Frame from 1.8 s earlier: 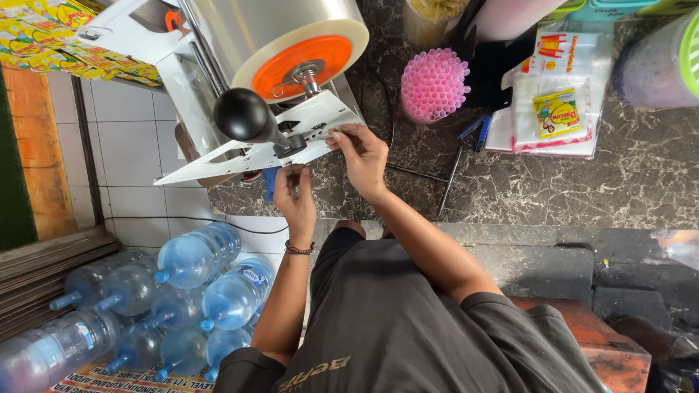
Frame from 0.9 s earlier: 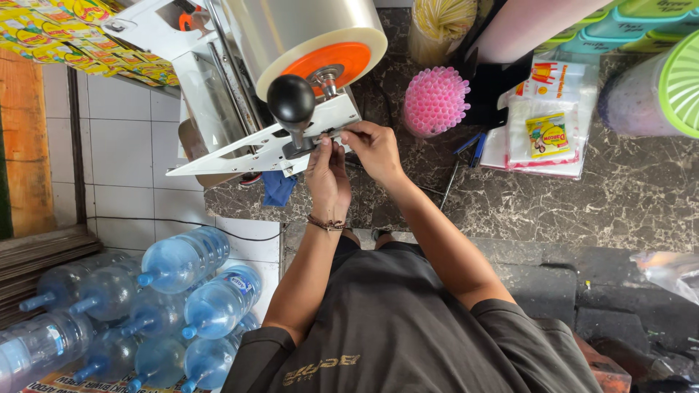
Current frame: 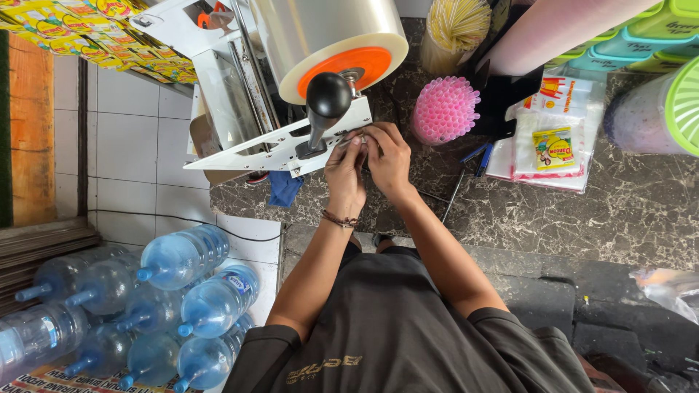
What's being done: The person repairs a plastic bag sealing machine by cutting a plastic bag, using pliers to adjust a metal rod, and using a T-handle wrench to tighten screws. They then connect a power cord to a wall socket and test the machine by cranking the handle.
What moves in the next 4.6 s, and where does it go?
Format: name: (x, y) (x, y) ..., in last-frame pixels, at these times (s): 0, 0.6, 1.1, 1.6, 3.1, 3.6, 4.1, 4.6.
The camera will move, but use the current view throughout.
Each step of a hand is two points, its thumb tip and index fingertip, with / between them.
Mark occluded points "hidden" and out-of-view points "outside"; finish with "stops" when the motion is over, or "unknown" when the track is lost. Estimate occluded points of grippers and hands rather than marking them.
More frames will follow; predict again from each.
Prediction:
metal lever handle with black grip: (322, 117) (322, 117) (322, 117) (322, 117) (322, 117) (316, 111) (256, 132) (193, 143)
small silver hex key: (357, 139) (356, 149) (354, 147) (360, 140) (372, 192) (386, 194) stops
left hand: (355, 141)/(354, 135) (344, 141)/(347, 148) (340, 134)/(345, 144) (351, 139)/(353, 134) (290, 154)/(326, 149) (313, 134)/(336, 132) (329, 132)/(343, 130) (330, 131)/(347, 129)
right hand: (368, 136)/(365, 129) (360, 138)/(358, 141) (355, 130)/(358, 135) (367, 134)/(366, 126) (376, 182)/(373, 174) (385, 114)/(440, 96) (448, 74)/(361, 76) (394, 28)/(376, 47)

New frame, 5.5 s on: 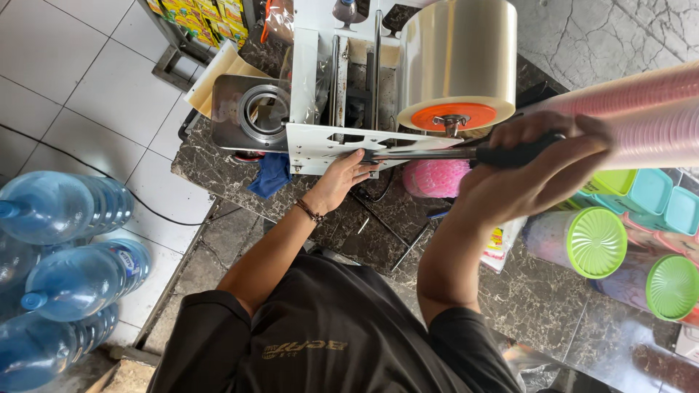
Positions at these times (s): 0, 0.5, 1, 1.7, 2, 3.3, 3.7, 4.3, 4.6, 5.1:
metal lever handle with black grip: (470, 154) (475, 150) (477, 144) (467, 149) (466, 147) (485, 174) (489, 178) (476, 168) (479, 168) (484, 180)
left hand: (358, 150)/(376, 156) (362, 153)/(374, 154) (362, 150)/(377, 157) (361, 155)/(370, 157) (361, 155)/(370, 158) (364, 161)/(372, 166) (365, 167)/(371, 171) (363, 176)/(373, 173) (362, 175)/(372, 172) (362, 169)/(370, 171)
right hand: (620, 125)/(573, 103) (596, 131)/(549, 130) (583, 124)/(562, 101) (533, 116)/(526, 122) (561, 164)/(529, 152) (624, 161)/(572, 150) (623, 168)/(573, 155) (570, 170)/(541, 154) (606, 181)/(550, 161) (587, 166)/(561, 145)

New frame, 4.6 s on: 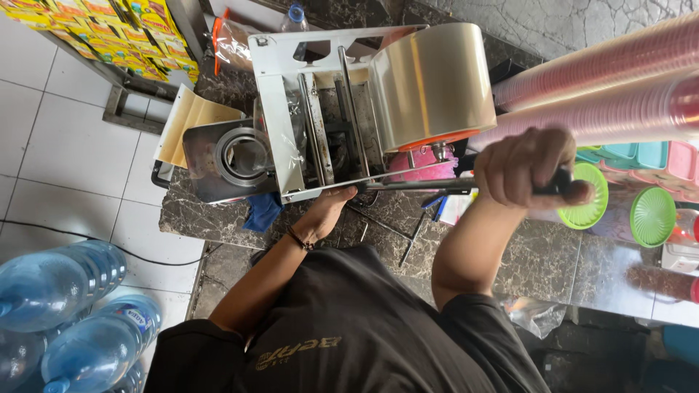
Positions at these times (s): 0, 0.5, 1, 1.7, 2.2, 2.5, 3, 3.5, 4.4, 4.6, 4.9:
metal lever handle with black grip: (470, 183) (476, 191) (464, 184) (466, 187) (459, 185) (472, 183) (470, 182) (481, 177) (488, 182) stops
left hand: (351, 191)/(359, 182) (350, 185)/(358, 184) (347, 187)/(355, 186) (349, 187)/(354, 186) (348, 191)/(356, 187) (349, 192)/(357, 185) (349, 191)/(353, 187) (365, 215)/(348, 193) (328, 248)/(323, 234) (315, 253)/(307, 243) (294, 242)/(288, 239)
right hand: (599, 202)/(542, 185) (578, 190)/(548, 164) (575, 210)/(525, 190) (596, 193)/(552, 146) (580, 224)/(529, 210) (596, 177)/(537, 166) (592, 190)/(554, 185) (611, 200)/(556, 179) (381, 234)/(390, 224) (375, 227)/(381, 225) (364, 233)/(368, 228)

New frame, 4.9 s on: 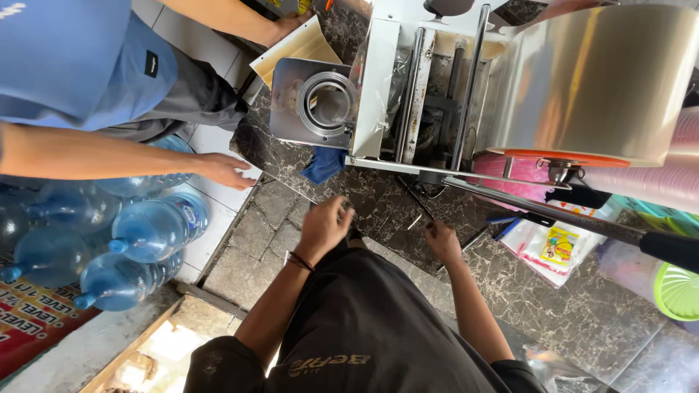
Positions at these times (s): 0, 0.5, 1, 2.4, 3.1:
dark-handled pliers: hidden (376, 216) (348, 205) (413, 243) (474, 228)
left hand: (348, 206)/(343, 201) (319, 146)/(320, 132) (333, 233)/(326, 216) (405, 263)/(414, 267) (466, 233)/(493, 240)
right hand: (419, 223)/(425, 220) (377, 212)/(383, 213) (343, 216)/(336, 216) (422, 259)/(434, 249) (465, 240)/(504, 229)

